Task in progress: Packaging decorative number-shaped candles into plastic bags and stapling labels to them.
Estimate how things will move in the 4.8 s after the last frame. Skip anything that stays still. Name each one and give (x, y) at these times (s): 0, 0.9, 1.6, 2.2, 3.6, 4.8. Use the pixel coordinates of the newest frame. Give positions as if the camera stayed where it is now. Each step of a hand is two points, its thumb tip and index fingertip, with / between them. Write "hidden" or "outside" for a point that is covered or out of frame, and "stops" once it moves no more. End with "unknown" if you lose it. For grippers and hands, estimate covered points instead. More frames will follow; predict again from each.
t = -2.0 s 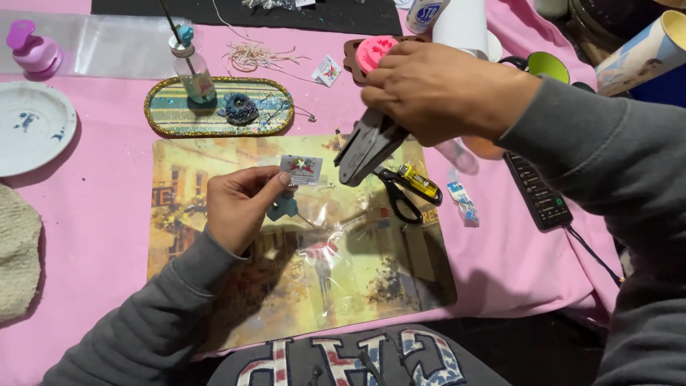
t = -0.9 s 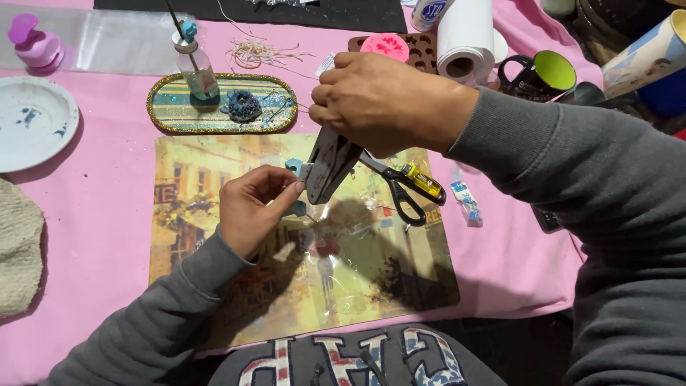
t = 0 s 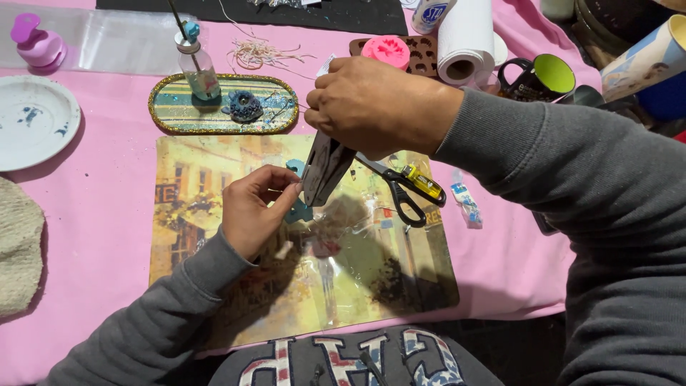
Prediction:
grey metal plier stapler: (328, 164) (331, 155) (410, 251) (401, 255) stops
bagged blue candle with label: (299, 200) (296, 196) (291, 182) (310, 190) hidden hidden
left hand: (297, 191)/(297, 182) (292, 185)/(292, 178) (281, 162)/(281, 157) (298, 171)/(296, 166) (311, 196)/(306, 200) (316, 191)/(308, 199)
right hand: (333, 124)/(331, 117) (346, 118)/(342, 106) (430, 277)/(425, 226) (332, 198)/(338, 165) unknown

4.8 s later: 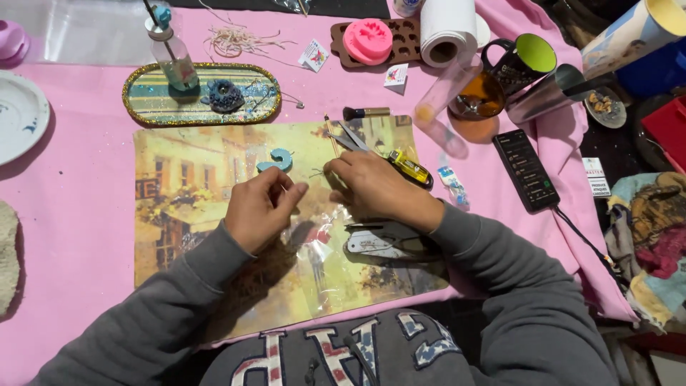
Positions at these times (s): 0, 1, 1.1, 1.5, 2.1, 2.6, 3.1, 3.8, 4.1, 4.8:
clear plastic bag: (330, 263) (330, 263) (330, 263) (325, 272) outside outside outside stops
clear plastic bag: (311, 214) (299, 209) (297, 190) hidden hidden hidden hidden (295, 158) (302, 157) (297, 153)
small printed paper label: (314, 55) (314, 55) (314, 55) (314, 55) (314, 55) (314, 55) (312, 36) (308, 44) stops
short piece of white wick string: hidden (343, 214) (348, 210) (332, 202) stops
left hand: (298, 183)/(290, 192) (300, 190)/(282, 144) (288, 173)/(277, 151) (225, 138)/(226, 138) (251, 161)/(251, 157) (271, 168)/(265, 155) (289, 180)/(286, 169) (260, 160)/(251, 148) (267, 163)/(256, 160) (264, 160)/(248, 149)
right hand: (335, 205)/(333, 172) (340, 184)/(334, 185) (343, 172)/(337, 167) (311, 272)/(304, 237) outside outside (262, 36)/(259, 34) (322, 145)/(321, 127) (338, 134)/(341, 120) (333, 140)/(337, 117)

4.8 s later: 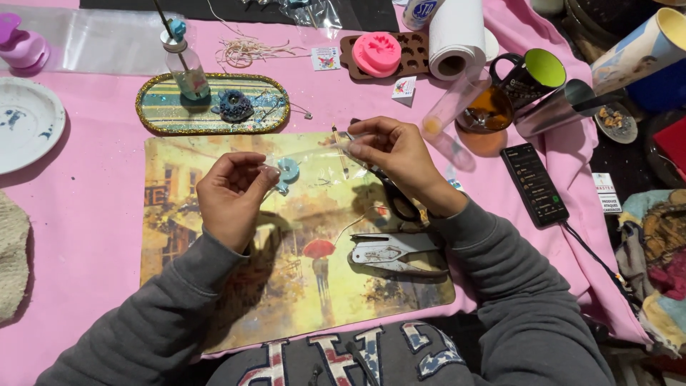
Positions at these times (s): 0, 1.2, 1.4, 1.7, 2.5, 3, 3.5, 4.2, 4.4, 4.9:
clear plastic bag: (311, 163) (304, 183) (308, 176) (312, 184) (313, 175) (310, 169) (310, 164) (311, 169) stops
yellow lighter: (418, 181) (418, 181) (418, 181) (418, 181) (418, 181) (418, 181) (399, 166) (375, 148) (370, 156) (367, 155)
black-handled scissors: (389, 187) hidden hidden hidden (381, 174) (377, 172) (386, 183) stops
left hand: (278, 170)/(263, 159) (271, 165)/(265, 159) (276, 169)/(269, 165) (287, 176)/(277, 161) (283, 176)/(270, 154) (282, 177)/(270, 154) (279, 172)/(266, 151) (278, 172)/(262, 150) (277, 173)/(262, 151) (286, 181)/(272, 157)
right hand: (346, 151)/(350, 128) (329, 186)/(329, 152) (339, 169)/(338, 144) (339, 173)/(337, 145) (399, 168)/(409, 160) (405, 184)/(418, 164) (408, 216)/(414, 187) (370, 131)/(355, 120) (367, 144)/(361, 137) (358, 144)/(354, 137)

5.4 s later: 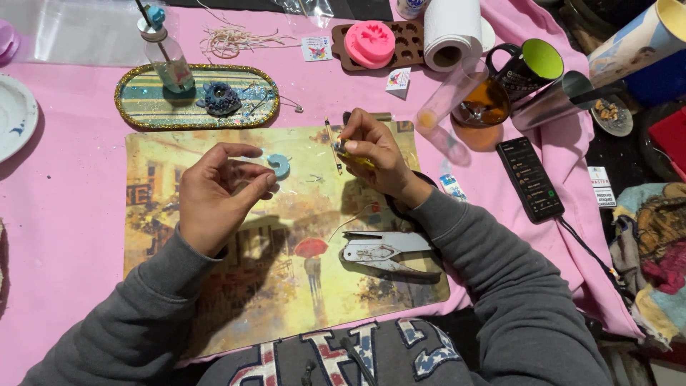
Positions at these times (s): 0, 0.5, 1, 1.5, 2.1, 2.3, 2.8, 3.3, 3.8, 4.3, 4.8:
clear plastic bag: (302, 167) (299, 164) (298, 163) (301, 167) (302, 167) (300, 165) (294, 163) (295, 170) (298, 169) (283, 185) (320, 226)
yellow lighter: (355, 157) (347, 174) (344, 185) (353, 162) (351, 167) (345, 175) (349, 162) (374, 163) (401, 164) stops
left hand: (274, 177)/(258, 153) (265, 172)/(249, 148) (263, 170)/(247, 145) (272, 177)/(256, 151) (272, 177)/(256, 152) (268, 175)/(252, 148) (258, 167)/(242, 142) (262, 174)/(250, 144) (266, 179)/(261, 149) (252, 161)/(240, 140) (288, 192)/(288, 192)
right hand: (348, 143)/(343, 137) (342, 168)/(337, 159) (342, 178)/(335, 172) (349, 150)/(344, 144) (346, 157)/(342, 149) (343, 168)/(338, 160) (352, 170)/(343, 158) (332, 164)/(332, 119) (325, 151)/(325, 128) (316, 206)/(312, 193) (303, 198)/(297, 168)

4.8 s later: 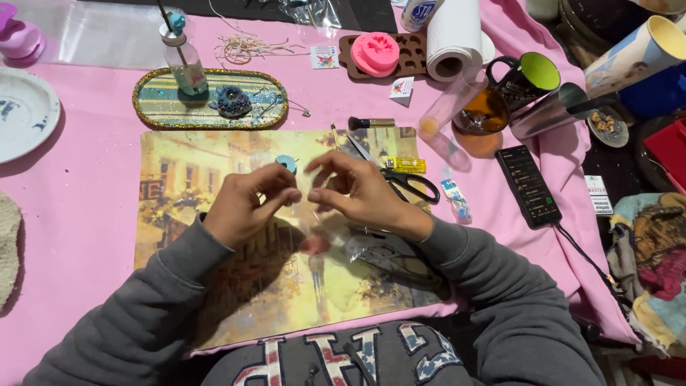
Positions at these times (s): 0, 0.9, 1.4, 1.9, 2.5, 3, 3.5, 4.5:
blue number 2 candle on a stick: (285, 165) (285, 165) (282, 170) (320, 126) (320, 168) (313, 175) (311, 180) (312, 200)
clear plastic bag: (327, 225) (305, 229) stops
left hand: (296, 191)/(296, 191) (285, 221)/(287, 215) (284, 211)/(296, 197) (284, 210)/(291, 196) (282, 210)/(277, 202) (284, 207)/(279, 198) (286, 202)/(285, 197) (292, 205)/(286, 196)
right hand: (311, 197)/(305, 167) (300, 164)/(297, 155) (295, 183)/(277, 157) (332, 139)/(316, 102) (345, 164)/(312, 140) (331, 169)/(305, 152) (336, 176)/(304, 155) (333, 190)/(313, 180)

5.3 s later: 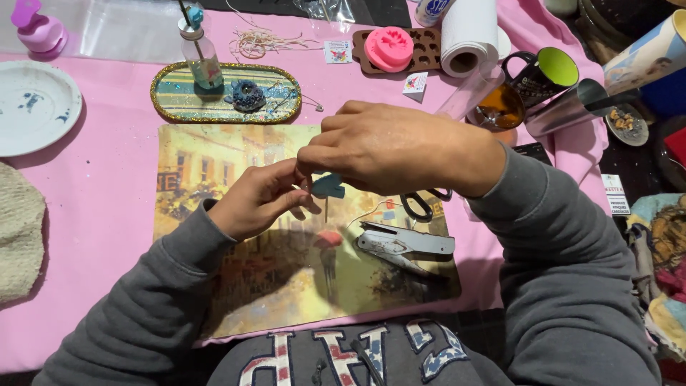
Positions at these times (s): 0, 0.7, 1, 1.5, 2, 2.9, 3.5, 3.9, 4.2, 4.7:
blue number 2 candle on a stick: (328, 187) (319, 187) (306, 180) (294, 180) (292, 176) (276, 154) (278, 143) (281, 143) stops
clear plastic bag: (316, 225) (305, 230) (288, 230) (300, 212) (307, 200) (298, 171) (299, 149) stops
left hand: (305, 196)/(307, 190) (303, 184)/(302, 176) (298, 159)/(297, 161) (272, 148)/(270, 154) (272, 137)/(266, 142) (252, 125)/(253, 127) (244, 126)/(246, 130) (244, 125)/(246, 130) (248, 125)/(249, 129) (251, 124)/(249, 126)
right hand: (336, 175)/(325, 167) (351, 188)/(312, 166) (323, 172)/(295, 145) (293, 162)/(285, 151) (293, 141)/(291, 124) (305, 185)/(301, 158) (322, 154)/(316, 152) (331, 146)/(324, 145) (347, 138)/(329, 149) (345, 141)/(338, 146)

